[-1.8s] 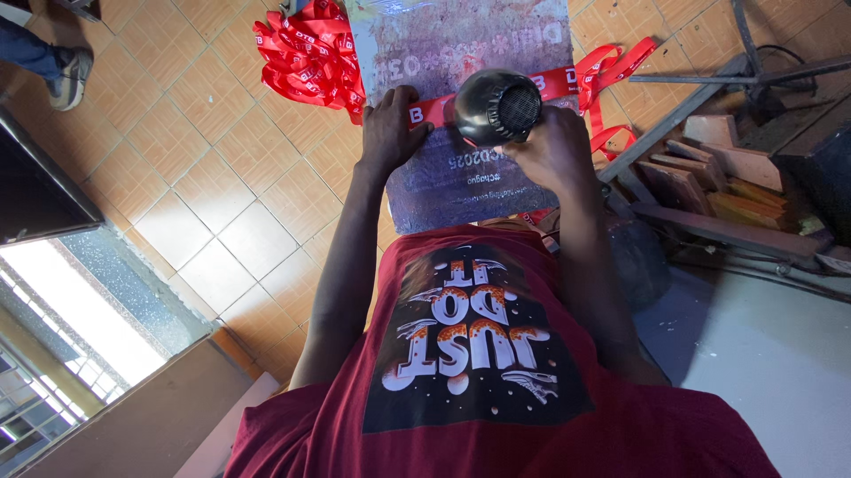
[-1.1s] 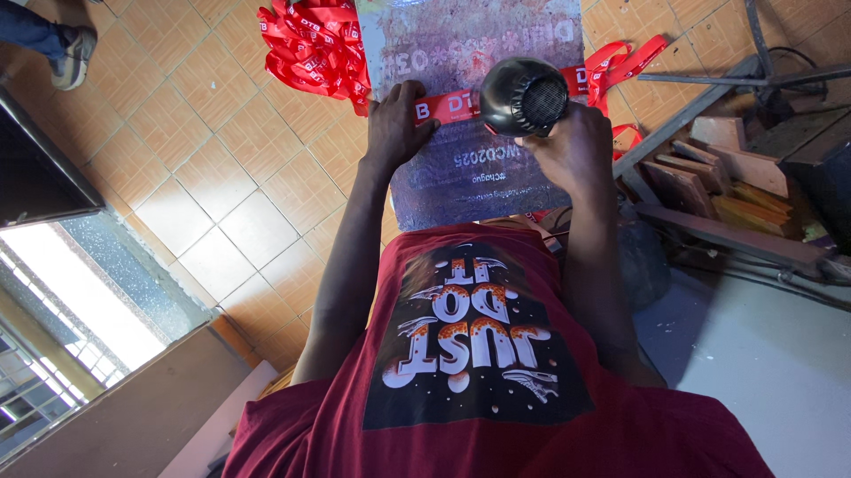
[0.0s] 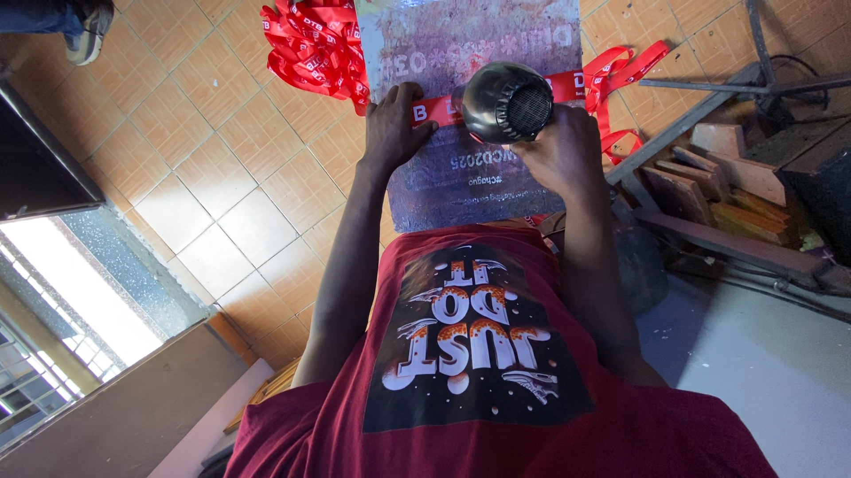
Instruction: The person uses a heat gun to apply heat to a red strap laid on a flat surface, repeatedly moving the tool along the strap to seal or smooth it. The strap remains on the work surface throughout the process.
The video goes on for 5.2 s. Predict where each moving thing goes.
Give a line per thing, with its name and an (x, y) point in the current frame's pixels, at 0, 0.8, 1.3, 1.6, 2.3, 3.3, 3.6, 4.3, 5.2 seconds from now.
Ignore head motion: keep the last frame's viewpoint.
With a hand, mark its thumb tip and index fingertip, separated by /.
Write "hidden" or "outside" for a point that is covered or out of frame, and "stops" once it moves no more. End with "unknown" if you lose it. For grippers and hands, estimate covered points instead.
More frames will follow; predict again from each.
black hair dryer: (507, 104) (512, 111) (522, 100) (505, 112) (521, 99) (541, 95) (541, 94) (505, 111) (539, 114)
red printed strap: (455, 108) (460, 106) (471, 103) (456, 105) (468, 104) (481, 104) (481, 104) (452, 116) (481, 115)
left hand: (437, 124)/(418, 96) (437, 124)/(419, 94) (438, 125)/(418, 94) (436, 126)/(417, 95) (436, 124)/(418, 94) (425, 109)/(416, 95) (442, 99)/(434, 98) (425, 130)/(412, 112) (429, 134)/(414, 111)
right hand: (504, 140)/(527, 136) (512, 147)/(532, 139) (519, 141)/(539, 135) (507, 146)/(526, 140) (515, 140)/(531, 129) (529, 138)/(552, 122) (530, 138)/(551, 120) (513, 144)/(525, 141) (535, 150)/(557, 148)

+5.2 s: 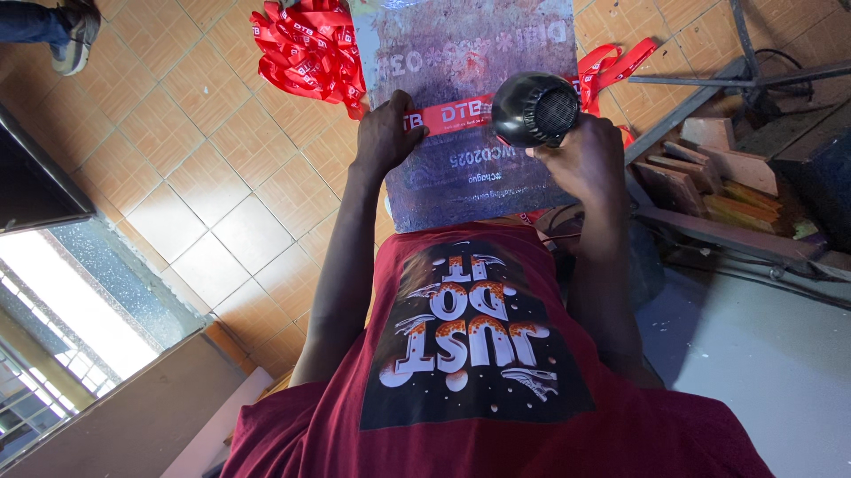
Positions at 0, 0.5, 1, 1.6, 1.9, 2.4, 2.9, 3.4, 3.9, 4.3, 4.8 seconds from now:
black hair dryer: (535, 110) (489, 116) (521, 115) (531, 105) (529, 104) (535, 108) (534, 121) (502, 136) (533, 124) (526, 130) (550, 121)
red printed strap: (476, 113) (434, 120) (467, 113) (474, 110) (473, 115) (474, 119) (472, 116) (452, 123) (472, 122) (456, 124) (474, 112)
left hand: (424, 133)/(409, 111) (424, 133)/(407, 111) (422, 132)/(406, 111) (428, 125)/(416, 108) (466, 100)/(457, 89) (417, 125)/(417, 117) (432, 125)/(423, 107) (431, 123)/(421, 109) (412, 133)/(406, 124) (441, 120)/(439, 108) (392, 118)/(389, 111)
right hand: (531, 146)/(553, 143) (495, 148)/(512, 145) (522, 151)/(544, 142) (527, 143)/(551, 138) (519, 145)/(539, 134) (530, 142)/(545, 136) (524, 159)/(542, 156) (510, 166)/(525, 163) (534, 160)/(554, 158) (522, 170)/(537, 164) (541, 152)/(553, 144)

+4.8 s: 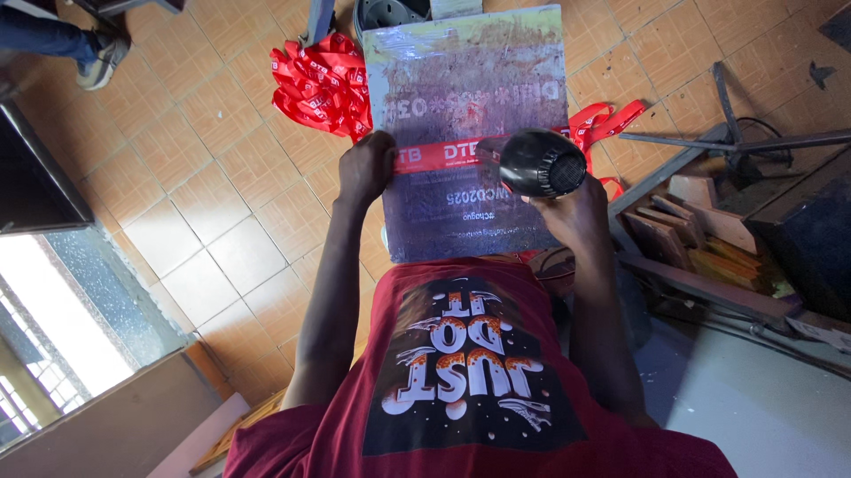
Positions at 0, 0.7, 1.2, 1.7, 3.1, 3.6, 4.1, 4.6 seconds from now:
black hair dryer: (540, 163) (543, 161) (495, 154) (498, 153) (532, 148) (560, 149) (516, 151) (519, 146)
red printed strap: (472, 151) (462, 148) (444, 153) (446, 153) (475, 149) (482, 149) (457, 147) (468, 148)
left hand: (397, 150)/(394, 144) (443, 163)/(433, 138) (443, 172)/(428, 138) (444, 173)/(429, 138) (445, 167)/(438, 138) (452, 155)/(457, 142) (443, 153)/(441, 134) (445, 152)/(435, 133)
right hand: (531, 191)/(542, 184) (514, 202)/(529, 181) (501, 180)/(512, 187) (507, 179)/(523, 182) (532, 181)/(545, 176) (548, 177)/(565, 176) (515, 180)/(532, 176) (518, 176)/(533, 172)

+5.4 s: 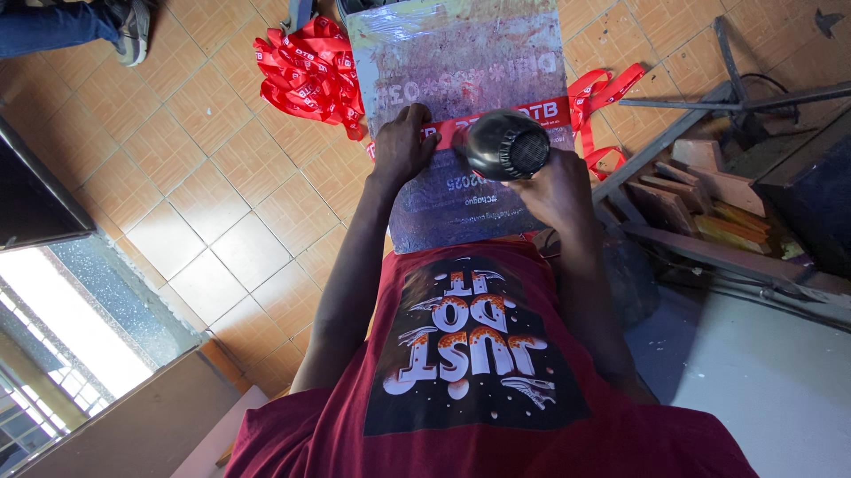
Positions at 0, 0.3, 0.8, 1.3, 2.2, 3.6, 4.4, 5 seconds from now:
black hair dryer: (505, 146) (538, 139) (518, 133) (550, 129) (508, 122) (561, 130) (498, 164) (501, 164)
red printed strap: (456, 129) (472, 127) (465, 132) (473, 124) (452, 131) (472, 125) (483, 120) (486, 119)
left hand: (439, 137)/(426, 119) (440, 139)/(426, 119) (453, 135)/(451, 117) (423, 134)/(418, 119) stops
right hand: (511, 175)/(526, 169) (537, 170)/(556, 170) (522, 163)/(535, 158) (543, 161)/(558, 159) (512, 156)/(528, 150) (546, 165)/(561, 141) (488, 200)/(494, 185) (547, 164)/(546, 162)

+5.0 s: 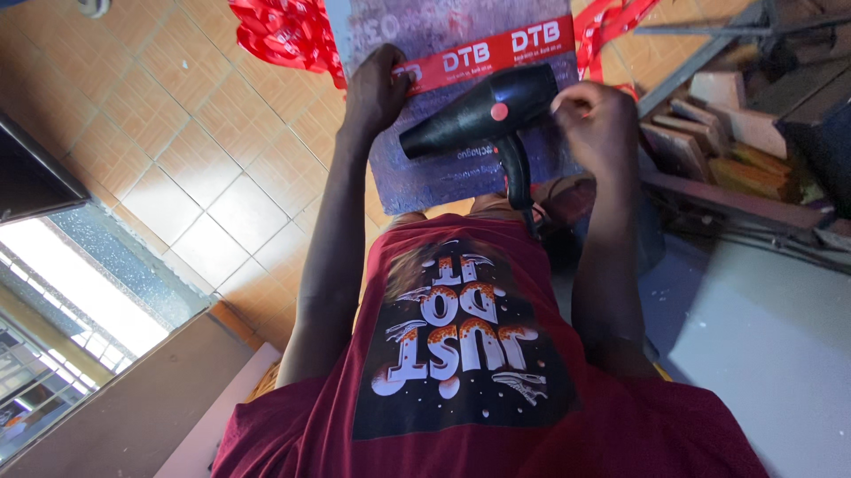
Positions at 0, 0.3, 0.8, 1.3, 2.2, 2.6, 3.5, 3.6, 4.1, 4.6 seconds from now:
black hair dryer: (495, 110) (495, 110) (495, 110) (495, 110) (495, 110) (494, 110) (535, 96) (521, 83) (472, 64) (458, 63)
red printed strap: (476, 57) (471, 58) (434, 48) (467, 40) (466, 55) (471, 56) (476, 55) (473, 49) (390, 82) (520, 38)
left hand: (408, 73)/(399, 65) (408, 67)/(401, 69) (363, 67)/(355, 65) (366, 66)/(354, 74) (364, 78)/(354, 77) (373, 84)/(364, 78) (377, 72)/(367, 72) stops
right hand: (546, 109)/(545, 106) (500, 23)/(505, 14) (475, 37)/(483, 39) outside (560, 22)/(577, 2) (503, 127)/(522, 140) (511, 145)/(518, 150) (504, 132)/(504, 134) (451, 116)/(462, 87) (455, 114)/(458, 90)

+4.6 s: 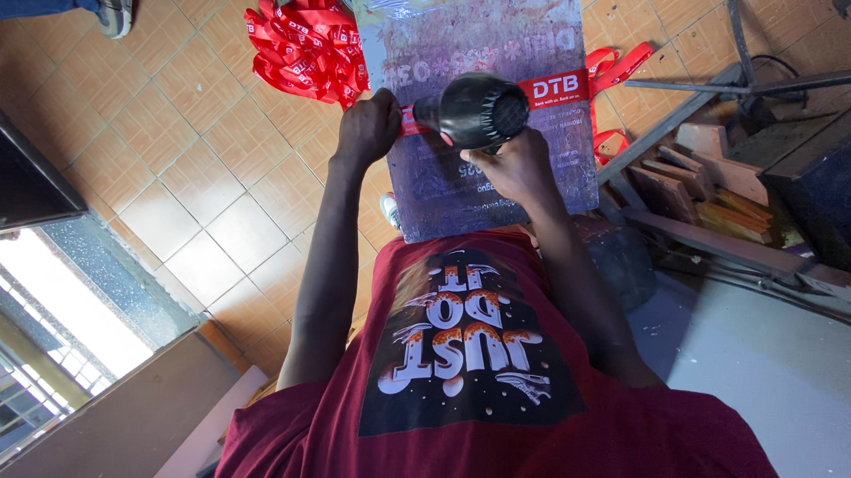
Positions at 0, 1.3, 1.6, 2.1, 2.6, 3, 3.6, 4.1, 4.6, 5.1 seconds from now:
black hair dryer: (479, 110) (471, 115) (456, 124) (466, 119) (447, 123) (478, 113) (489, 114) (483, 118) (447, 120) (474, 112)
red printed strap: (535, 93) (529, 94) (513, 98) (419, 116) (502, 101) (428, 117) (436, 115) (428, 117) (497, 102) (523, 99)
left hand: (397, 112)/(389, 111) (393, 114)/(387, 110) (389, 113)/(386, 111) (382, 113)/(382, 109) (385, 113)/(383, 110) (385, 109)/(382, 111) (386, 111)/(384, 112) (383, 111)/(381, 111) (382, 107)/(382, 111) (383, 101)/(381, 107)
right hand: (475, 156)/(479, 135) (458, 151)/(474, 146) (455, 159)/(473, 151) (462, 156)/(482, 155) (449, 154)/(477, 158) (474, 145)/(500, 158) (484, 145)/(510, 159) (479, 154)/(507, 160) (455, 157)/(478, 154) (475, 149)/(496, 147)

